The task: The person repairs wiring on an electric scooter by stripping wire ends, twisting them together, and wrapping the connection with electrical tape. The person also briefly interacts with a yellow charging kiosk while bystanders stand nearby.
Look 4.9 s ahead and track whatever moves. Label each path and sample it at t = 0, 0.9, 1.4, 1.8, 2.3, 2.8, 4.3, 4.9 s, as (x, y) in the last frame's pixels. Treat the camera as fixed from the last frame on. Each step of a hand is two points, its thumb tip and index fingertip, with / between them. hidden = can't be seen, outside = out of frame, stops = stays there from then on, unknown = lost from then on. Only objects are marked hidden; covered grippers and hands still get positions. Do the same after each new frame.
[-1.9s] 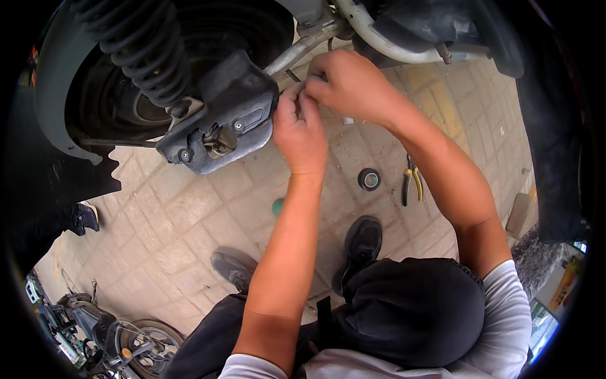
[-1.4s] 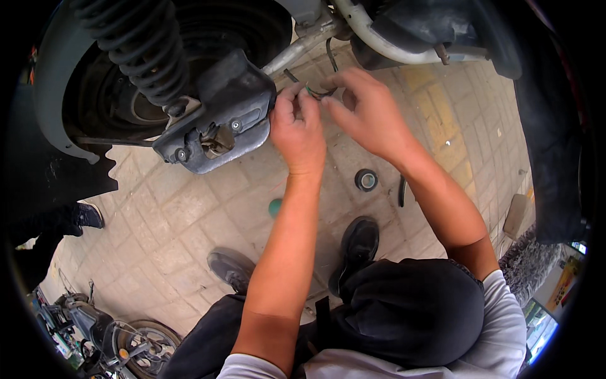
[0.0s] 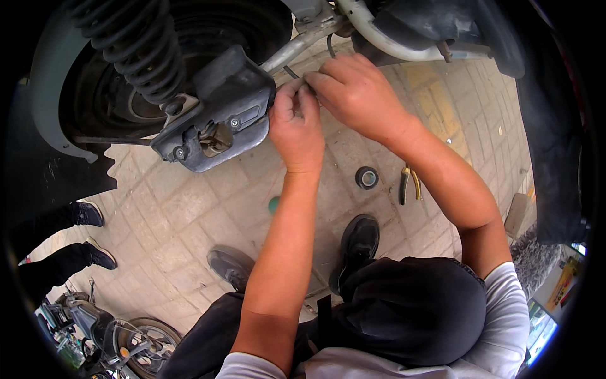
black sheathed cable: (297, 78) (310, 85) (318, 92) (320, 93) (300, 84) (305, 85) (299, 83) (298, 82)
thin wires with white connector: hidden hidden (325, 105) (325, 109) (325, 114) stops
left hand: (305, 87)/(302, 83) (305, 88)/(301, 82) (306, 92)/(301, 84) (307, 92)/(300, 84) (296, 88)/(302, 94) (292, 85)/(301, 91) (298, 93)/(289, 88) (299, 89)/(292, 85)
right hand: (324, 94)/(321, 85) (323, 86)/(329, 82) (318, 82)/(325, 91) (314, 82)/(318, 89) (315, 91)/(314, 89) (316, 92)/(315, 87) (312, 85)/(312, 84) (313, 84)/(313, 83)

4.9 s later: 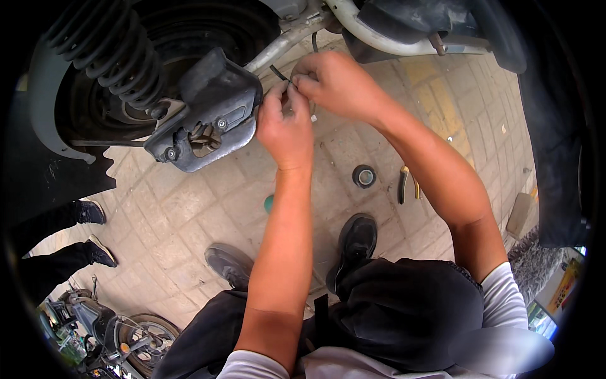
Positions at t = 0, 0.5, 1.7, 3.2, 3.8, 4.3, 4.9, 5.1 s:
black sheathed cable: (288, 81) (295, 86) (308, 93) (294, 82) hidden hidden (300, 89) (294, 88)
thin wires with white connector: (313, 117) (314, 117) (322, 131) (308, 122) hidden hidden (328, 132) (328, 134)
left hand: (290, 88)/(283, 83) (289, 89)/(288, 91) (299, 117)/(302, 116) (283, 84)/(290, 85) (307, 82)/(316, 85) (307, 78)/(306, 75) (289, 91)/(290, 88) (296, 94)/(282, 85)
right hand: (302, 82)/(303, 81) (305, 84)/(310, 84) (329, 110)/(331, 112) (309, 97)/(309, 87) (334, 81)/(331, 74) (319, 59)/(316, 46) (299, 75)/(310, 80) (295, 76)/(306, 80)

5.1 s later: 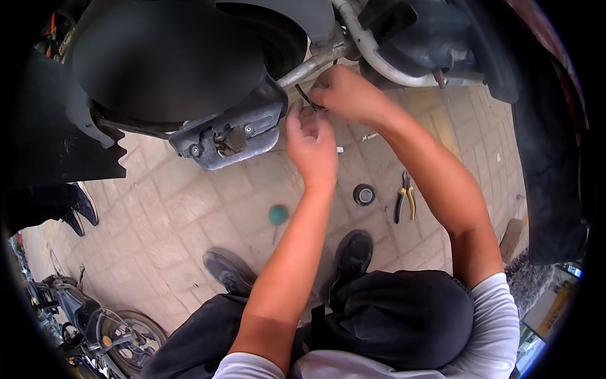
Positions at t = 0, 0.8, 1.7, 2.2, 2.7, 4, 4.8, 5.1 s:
black sheathed cable: (313, 105) (308, 94) (314, 103) (314, 102) (314, 104) (315, 102) (317, 105) (312, 102)
left hand: (314, 112)/(301, 102) (316, 107)/(307, 97) (311, 104)/(312, 104) (312, 109)/(312, 110) (318, 108)/(311, 107) (312, 104)/(307, 102) stops

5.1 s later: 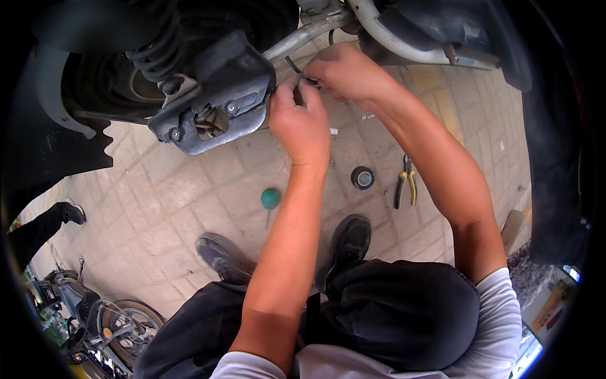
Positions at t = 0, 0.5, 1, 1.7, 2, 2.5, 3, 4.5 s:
right hand: (311, 69)/(316, 82) (315, 79)/(320, 77) (313, 85)/(315, 78) (311, 82)/(323, 75) (308, 68)/(319, 82) (324, 73)/(325, 74) (321, 82)/(318, 72) (314, 74)/(325, 81)

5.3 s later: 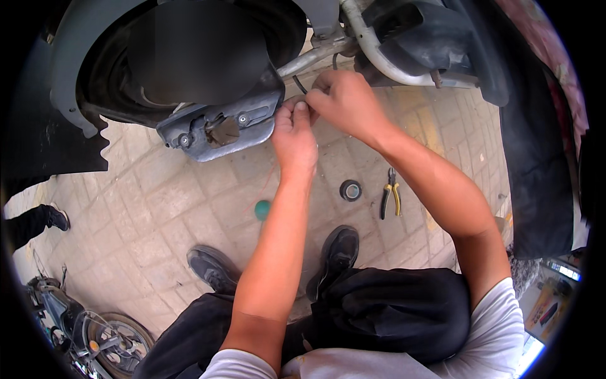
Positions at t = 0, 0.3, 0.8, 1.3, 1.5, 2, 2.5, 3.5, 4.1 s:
black sheathed cable: (305, 93) (310, 95) (307, 91) (307, 93) (319, 104) (306, 94) (306, 93) (329, 102) (332, 89)
right hand: (313, 97)/(323, 98) (318, 103)/(320, 96) (319, 102)/(320, 96) (315, 96)/(320, 95) (328, 97)/(324, 89) (314, 98)/(326, 100) (323, 105)/(327, 100) (321, 112)/(324, 100) (325, 97)/(328, 87)

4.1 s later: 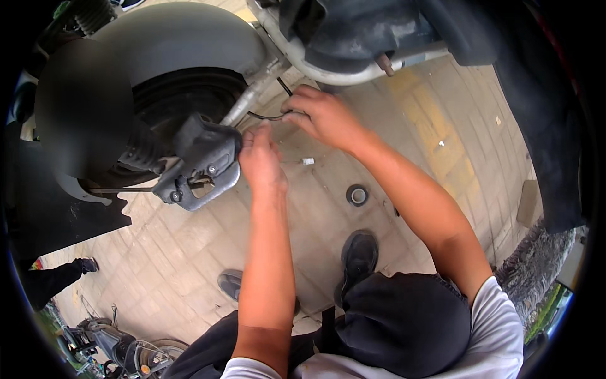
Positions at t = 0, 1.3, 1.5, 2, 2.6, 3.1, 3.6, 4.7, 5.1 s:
black electrical tape roll: (357, 195) (313, 168) (310, 176) (313, 166) (313, 166) (319, 172) (322, 172) (312, 178) (300, 162)
thin wires with white connector: (306, 161) (293, 171) hidden hidden hidden (284, 154) (277, 154) (313, 205) (280, 179)
left hand: (264, 121)/(264, 133) (308, 186)/(298, 167) (302, 186)/(296, 170) (299, 177)/(293, 175) (296, 175)/(284, 172) (300, 182)/(292, 175) (305, 182)/(299, 179) (289, 178)/(291, 178) (264, 144)/(266, 145)
right hand: (288, 120)/(289, 108) (313, 173)/(305, 153) (320, 170)/(304, 162) (308, 183)/(308, 158) (309, 185)/(309, 159) (317, 191)/(316, 169) (321, 191)/(322, 168) (320, 185)/(311, 175) (297, 165)/(291, 152)

